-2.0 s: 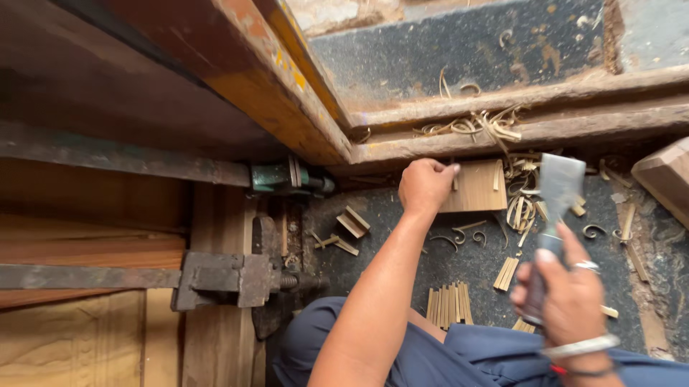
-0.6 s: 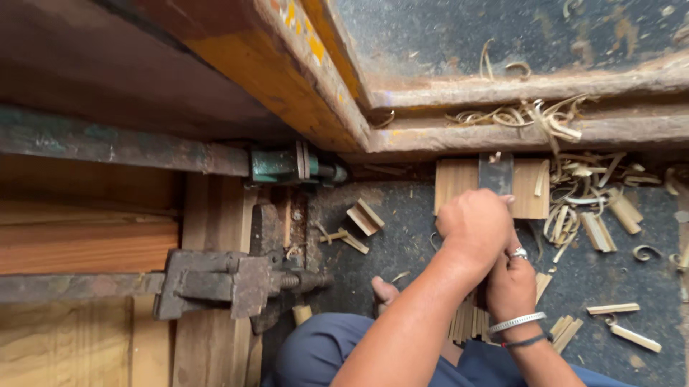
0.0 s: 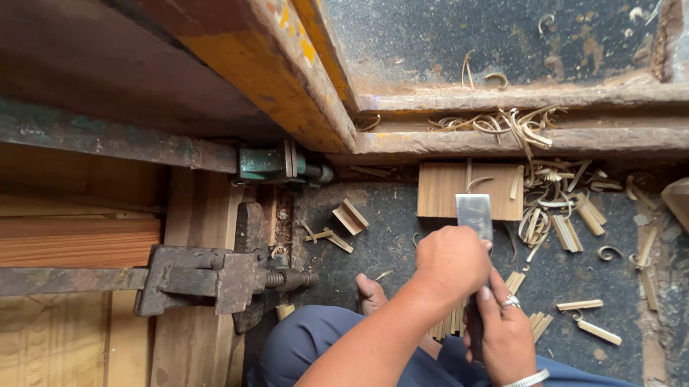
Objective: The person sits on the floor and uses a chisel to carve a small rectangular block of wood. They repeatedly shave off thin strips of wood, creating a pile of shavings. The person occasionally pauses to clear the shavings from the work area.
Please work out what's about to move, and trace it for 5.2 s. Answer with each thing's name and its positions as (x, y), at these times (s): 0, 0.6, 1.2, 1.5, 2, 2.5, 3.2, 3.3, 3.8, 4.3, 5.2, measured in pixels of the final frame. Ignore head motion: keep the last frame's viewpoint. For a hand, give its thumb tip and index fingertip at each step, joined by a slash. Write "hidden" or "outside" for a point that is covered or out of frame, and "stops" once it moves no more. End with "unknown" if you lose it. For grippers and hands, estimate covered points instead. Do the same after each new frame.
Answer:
wide chisel with dark handle: (477, 269) (477, 263) (481, 216) (531, 242) (538, 260) (480, 279) (478, 267) (479, 259) (478, 238) (484, 277) (488, 240)
left hand: (492, 247)/(473, 257) (490, 244)/(474, 256) (496, 205)/(480, 214) (483, 202)/(459, 196) (487, 181)/(465, 186) (491, 255)/(468, 266) (491, 248)/(471, 261) (492, 241)/(473, 253) (489, 210)/(468, 224) (499, 252)/(477, 265) (477, 205)/(459, 218)
right hand: (483, 286)/(482, 266) (482, 286)/(478, 266) (478, 239)/(475, 235) (542, 258)/(540, 231) (542, 280)/(546, 253) (484, 297)/(482, 273) (483, 286)/(480, 263) (484, 281)/(481, 255) (487, 250)/(479, 225) (496, 288)/(486, 263) (504, 255)/(495, 232)

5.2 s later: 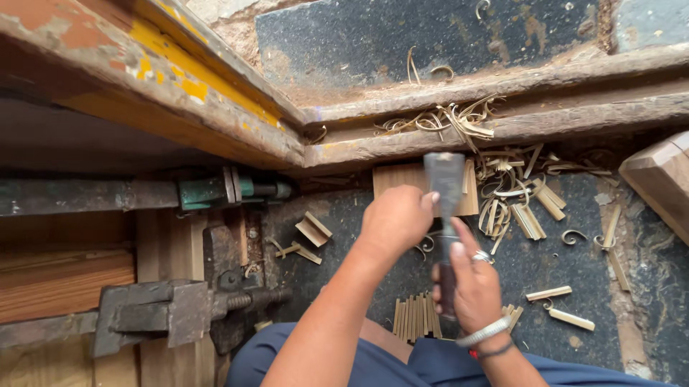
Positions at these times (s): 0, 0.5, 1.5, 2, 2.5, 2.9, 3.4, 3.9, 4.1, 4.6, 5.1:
wide chisel with dark handle: (447, 231) (509, 245) (475, 258) (449, 272) (449, 270) (447, 237) (469, 244) (453, 258) (451, 238) (504, 240) outside
thin wooden peg: (433, 172) (436, 172) (432, 176) (432, 174) (432, 174) (432, 174) (432, 174) (432, 174) (432, 174) (431, 170) (450, 240)
left hand: (432, 198)/(419, 212) (439, 183)/(426, 190) (439, 173)/(427, 194) (456, 247)/(431, 257) (457, 244)/(434, 253) (457, 214)/(438, 226) (477, 217)/(460, 232) (459, 235)/(444, 246) (459, 213)/(443, 221) (444, 172)/(429, 178) (451, 244)/(440, 235)
right hand: (460, 245)/(455, 222) (519, 263)/(520, 238) (479, 272)/(488, 245) (450, 289)/(453, 262) (450, 285)/(453, 261) (450, 257)/(454, 230) (481, 257)/(479, 227) (458, 272)/(454, 249) (455, 254)/(453, 229) (514, 249)/(512, 225) outside

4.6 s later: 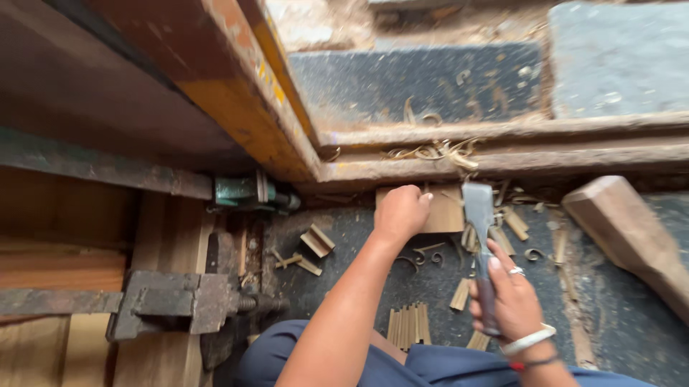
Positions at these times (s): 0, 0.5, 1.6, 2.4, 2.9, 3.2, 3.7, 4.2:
wide chisel with dark handle: (483, 253) outside (634, 355) (606, 299) (614, 267) (613, 268) (616, 271) (588, 271)
thin wooden peg: (425, 192) (439, 253) hidden hidden hidden hidden hidden hidden
thin wooden peg: hidden hidden hidden hidden hidden hidden (500, 259) (419, 202)
left hand: (432, 198)/(417, 204) (435, 261)/(425, 254) (463, 306)/(447, 287) (494, 330)/(472, 292) (479, 262)/(479, 260) (486, 232)/(491, 230) (497, 266)/(497, 258) (424, 201)/(414, 205)
right hand: (493, 258)/(488, 242) outside (644, 379)/(631, 333) (601, 307)/(607, 275) (618, 279)/(619, 249) (621, 281)/(611, 252) (625, 283)/(613, 255) (592, 288)/(584, 256)

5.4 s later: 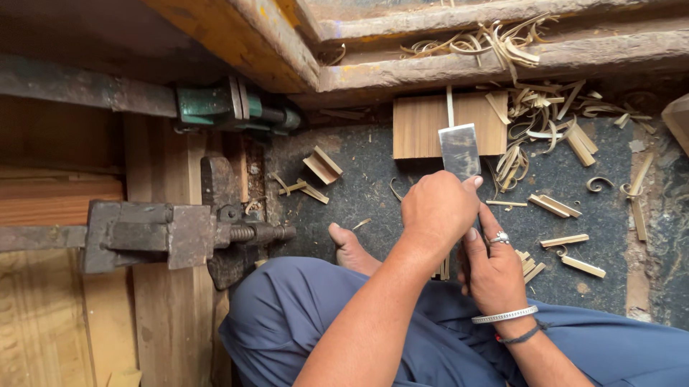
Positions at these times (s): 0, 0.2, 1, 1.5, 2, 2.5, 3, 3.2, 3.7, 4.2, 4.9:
wide chisel with dark handle: (467, 202) (467, 201) (469, 200) (459, 169) (489, 182) (472, 203) (474, 198) (474, 171) (501, 174) (572, 186) (530, 189)
thin wooden peg: (450, 108) (450, 108) (450, 108) (450, 108) (450, 108) (450, 108) (450, 108) (450, 108) (450, 108) (466, 99) (470, 115)
left hand: (477, 179)/(454, 200) (478, 178)/(454, 199) (480, 178)/(457, 202) (469, 146)/(458, 165) (507, 161)/(483, 180) (485, 176)/(468, 192) (488, 170)/(475, 187) (488, 151)/(477, 175) (519, 163)/(497, 176) (469, 137)/(483, 104) (477, 131)/(455, 146)
right hand: (468, 230)/(471, 202) (467, 230)/(471, 202) (470, 230)/(473, 202) (451, 202)/(453, 188) (496, 200)/(485, 176) (478, 225)/(471, 198) (482, 224)/(473, 210) (476, 208)/(477, 198) (512, 207)/(503, 180) (577, 202)/(581, 170) (520, 213)/(539, 182)

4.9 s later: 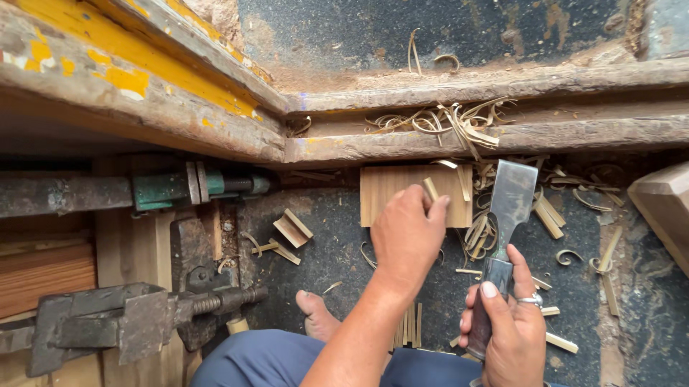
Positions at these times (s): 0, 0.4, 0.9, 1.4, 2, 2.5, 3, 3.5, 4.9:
wide chisel with dark handle: (498, 258) (487, 263) (443, 278) (439, 278) (437, 277) (438, 224) (493, 259) (466, 266) (453, 245)
thin wooden peg: (433, 192) (404, 174) (400, 179) (400, 179) (400, 179) (400, 179) (400, 180) (404, 172) (407, 173)
left hand: (445, 199)/(424, 212) (418, 180)/(400, 195) (449, 247)/(423, 260) (450, 254)/(426, 264) (447, 253)/(427, 261) (444, 209)/(436, 222) (406, 178)/(391, 177) (420, 171)/(405, 184) (422, 191)/(403, 197)
right hand: (487, 286)/(509, 248) (474, 293)/(497, 254) (445, 304)/(450, 268) (443, 301)/(447, 272) (441, 300)/(446, 272) (442, 261)/(446, 240) (500, 276)/(506, 242) (467, 287)/(476, 252) (461, 261)/(462, 232)

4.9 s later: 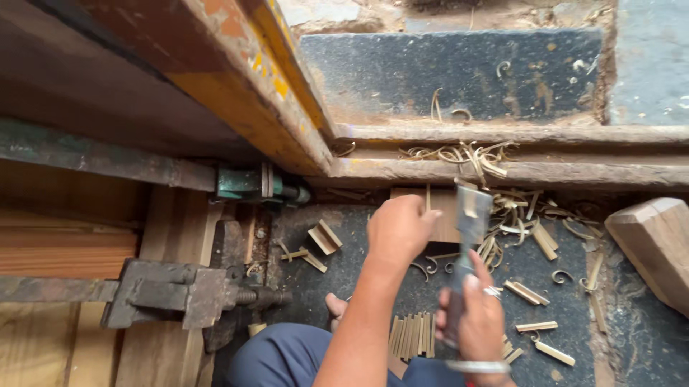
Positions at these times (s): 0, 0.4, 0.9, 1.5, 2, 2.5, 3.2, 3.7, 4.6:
wide chisel with dark handle: (464, 263) (492, 280) (461, 285) (465, 290) (466, 281) (448, 238) outside outside outside
thin wooden peg: (428, 199) (422, 199) (430, 202) (430, 202) (430, 202) hidden hidden (523, 255) hidden
left hand: (440, 214)/(423, 220) (428, 207)/(416, 213) (422, 205)/(414, 214) (470, 268)/(448, 278) (474, 264)/(458, 270) (452, 231)/(448, 228) (450, 185)/(443, 188) (520, 267)/(517, 255) (506, 296)/(508, 288)
right hand: (472, 275)/(471, 254) (498, 295)/(498, 272) (465, 297)/(467, 274) (470, 308)/(468, 286) (474, 300)/(470, 281) (438, 260)/(435, 254) outside outside outside

